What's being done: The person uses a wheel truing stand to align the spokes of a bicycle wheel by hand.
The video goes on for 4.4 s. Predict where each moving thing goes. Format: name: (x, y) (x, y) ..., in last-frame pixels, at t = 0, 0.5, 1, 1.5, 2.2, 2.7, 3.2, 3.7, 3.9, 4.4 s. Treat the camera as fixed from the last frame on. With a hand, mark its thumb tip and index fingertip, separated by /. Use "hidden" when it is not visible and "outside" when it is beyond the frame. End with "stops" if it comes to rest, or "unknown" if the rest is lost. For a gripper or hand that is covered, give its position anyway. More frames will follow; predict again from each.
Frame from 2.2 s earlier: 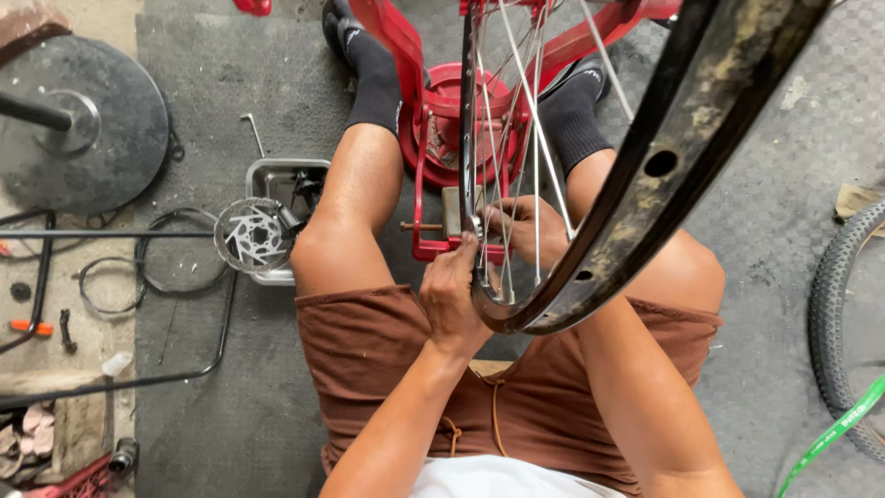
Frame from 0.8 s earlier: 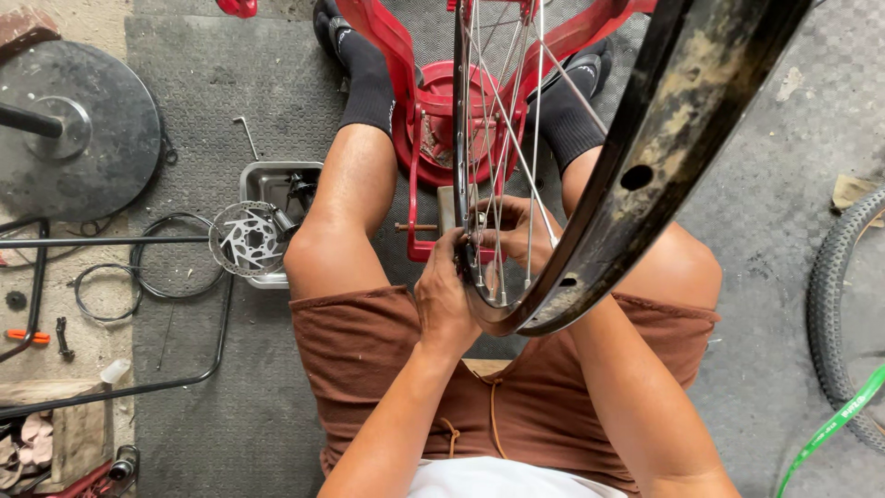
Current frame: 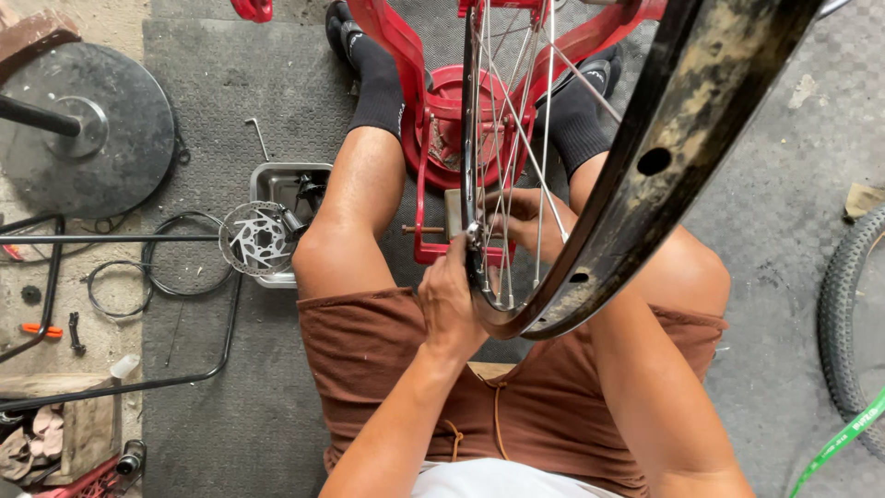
small round metal spoke wrench: (474, 231) (477, 231) (484, 209) (489, 220) (478, 231) (480, 224) (471, 227) (471, 224) (475, 219) (488, 220)
left hand: (490, 270)/(465, 228) (492, 268)/(464, 228) (526, 277)/(469, 226) (497, 262)/(469, 225) (505, 279)/(450, 214) (496, 266)/(472, 227) (499, 272)/(447, 215) (485, 264)/(462, 227) (516, 283)/(456, 223) (498, 267)/(468, 225)
right hand: (485, 224)/(479, 208) (485, 231)/(475, 217) (487, 223)/(487, 200) (487, 237)/(487, 211) (481, 240)/(469, 220) (489, 225)/(482, 218) (469, 237)/(463, 228) (478, 227)/(473, 215) (471, 241)/(468, 220) (482, 234)/(482, 214)

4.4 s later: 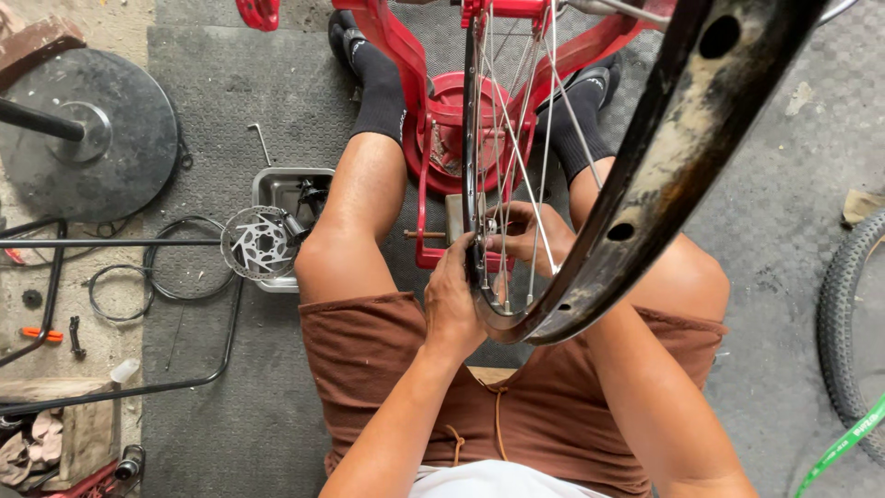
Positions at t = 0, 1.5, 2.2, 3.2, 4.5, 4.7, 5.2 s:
small round metal spoke wrench: (492, 227) (479, 225) (482, 222) (480, 239) (480, 219) (496, 188) (491, 224)
left hand: (503, 275)/(473, 233) (501, 280)/(464, 231) (497, 273)/(466, 230) (506, 282)/(470, 228) (513, 285)/(471, 227) (520, 280)/(475, 226) (501, 275)/(469, 230)
right hand: (487, 241)/(486, 221) (481, 242)/(472, 218) (483, 237)/(480, 217) (492, 238)/(483, 225) (479, 237)/(471, 219) (496, 207)/(501, 185) (482, 240)/(484, 216)

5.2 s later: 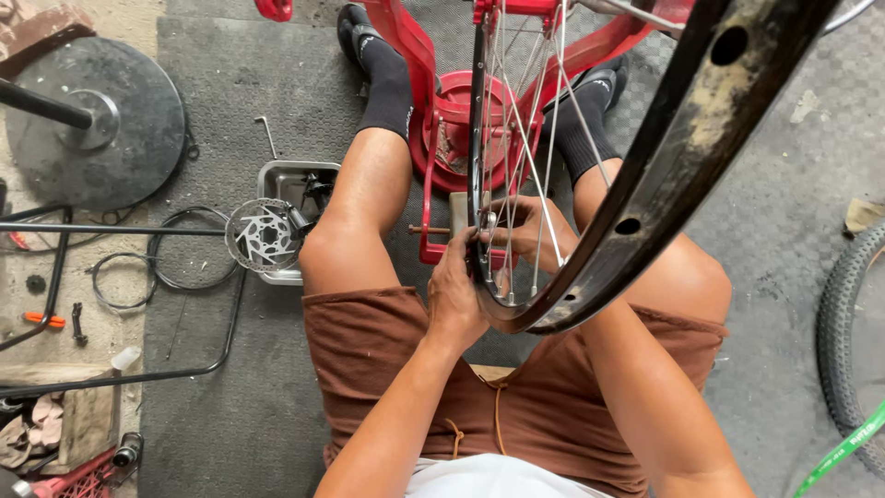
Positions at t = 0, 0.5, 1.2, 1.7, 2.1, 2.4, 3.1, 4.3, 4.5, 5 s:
black-rimmed spoked bicycle wheel: (615, 163) (596, 161) (607, 165) (610, 167) (612, 167) (608, 163) (602, 163) (613, 165) (613, 159) (605, 162)
small round metal spoke wrench: (491, 220) (474, 219) (478, 225) (476, 236) (479, 232) (507, 181) (474, 228) (482, 226) (485, 207) (486, 220)
left hand: (500, 270)/(469, 224) (492, 278)/(447, 215) (496, 271)/(476, 240) (497, 276)/(464, 230) (498, 277)/(463, 228) (518, 281)/(473, 230) (502, 274)/(454, 220) (503, 271)/(472, 228) (517, 278)/(465, 222) (497, 274)/(467, 223)
right hand: (481, 236)/(483, 212) (471, 234)/(473, 221) (486, 225)/(479, 221) (484, 237)/(478, 224) (481, 246)/(470, 221) (494, 197)/(505, 178) (480, 240)/(472, 222) (486, 234)/(479, 217) (484, 222)/(486, 203) (482, 238)/(487, 211)

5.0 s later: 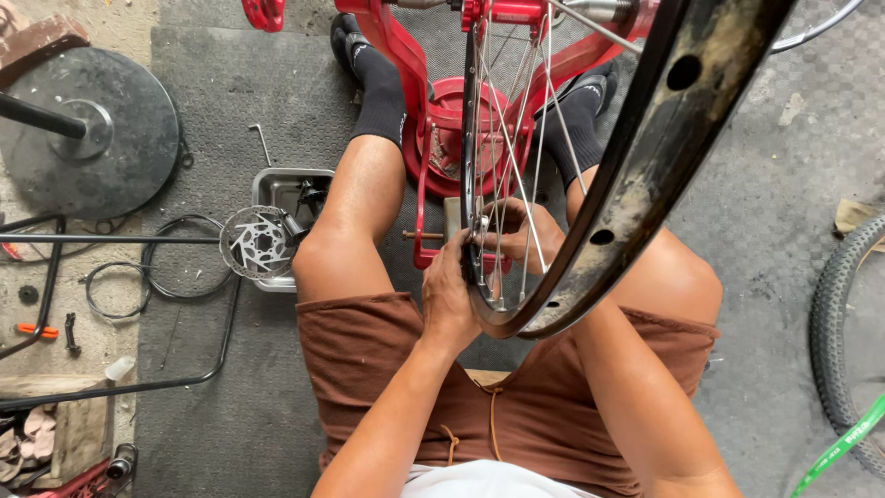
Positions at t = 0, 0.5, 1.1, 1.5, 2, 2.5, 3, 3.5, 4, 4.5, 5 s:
black-rimmed spoked bicycle wheel: (597, 166) (594, 166) (611, 164) (601, 169) (615, 170) stops
small round metal spoke wrench: (481, 224) (471, 237) (472, 228) (470, 242) (474, 231) (490, 219) (472, 230) (478, 228) (472, 235) (475, 231) (494, 205)
left hand: (493, 278)/(462, 227) (496, 281)/(444, 220) (487, 274)/(465, 241) (496, 284)/(453, 223) (492, 278)/(460, 225) (494, 280)/(463, 227) (493, 276)/(441, 218) (491, 276)/(469, 235) (496, 282)/(447, 224) (494, 283)/(464, 236) (495, 278)/(464, 227)
right hand: (477, 242)/(482, 215) (475, 243)/(462, 227) (469, 225)/(463, 222) (472, 249)/(463, 231) (475, 239)/(467, 217) (487, 234)/(489, 210) (473, 239)/(467, 221) (487, 227)/(477, 221) (471, 240)/(464, 232) (482, 246)/(471, 229) (487, 214)/(493, 197)

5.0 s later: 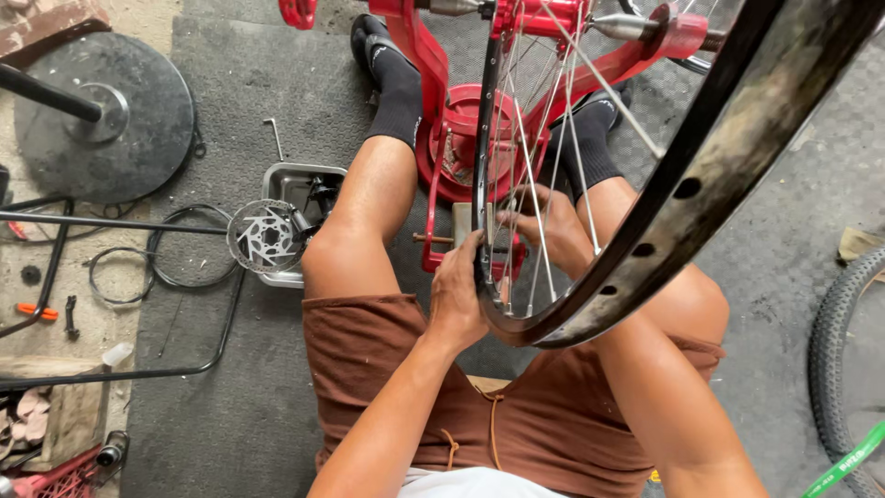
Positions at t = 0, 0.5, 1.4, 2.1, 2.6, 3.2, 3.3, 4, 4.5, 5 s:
black-rimmed spoked bicycle wheel: (631, 172) (631, 173) (622, 174) (628, 177) (626, 173) (631, 175) (628, 178) (646, 180) (643, 180) (652, 175)
small round metal spoke wrench: (507, 206) (488, 221) (488, 229) (487, 229) (507, 208) (488, 233) (486, 237) (487, 231) (486, 243) (491, 229)
left hand: (506, 277)/(478, 226) (505, 278)/(475, 232) (508, 283)/(483, 241) (503, 285)/(480, 233) (510, 282)/(476, 226) (503, 279)/(461, 215) (509, 286)/(464, 218) (500, 273)/(480, 241) (503, 283)/(473, 226) (514, 287)/(474, 225)
right hand: (500, 214)/(506, 198) (484, 237)/(488, 215) (490, 229)/(483, 225) (496, 241)/(486, 219) (502, 223)/(506, 204) (492, 243)/(480, 224) (491, 244)/(476, 227) (490, 228)/(492, 236) (494, 249)/(483, 235) (492, 244)/(480, 221)

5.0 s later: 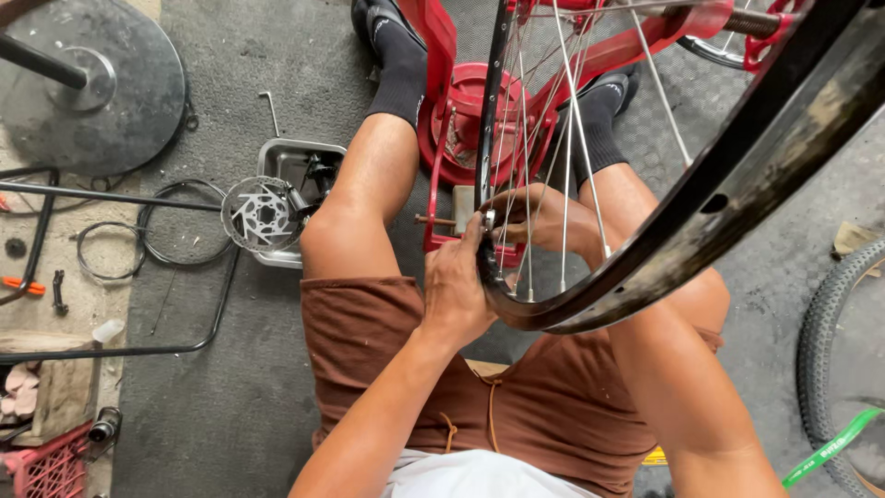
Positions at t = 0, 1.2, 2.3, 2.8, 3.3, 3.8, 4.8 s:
black-rimmed spoked bicycle wheel: (657, 166) (640, 171) (623, 164) (632, 165) (641, 168) (648, 166) (638, 170)
small round metal spoke wrench: (489, 219) (482, 224) (484, 224) (483, 226) (480, 226) (499, 191) (486, 216)
left hand: (513, 279)/(473, 214) (485, 271)/(466, 214) (496, 273)/(482, 231) (498, 276)/(460, 212) (498, 269)/(481, 228) (511, 268)/(476, 220) (505, 269)/(464, 209)
right hand: (490, 234)/(478, 210) (479, 238)/(491, 218) (496, 226)/(489, 211) (489, 239)/(471, 216) (498, 228)/(472, 211) (496, 205)/(506, 196) (484, 227)/(484, 212)

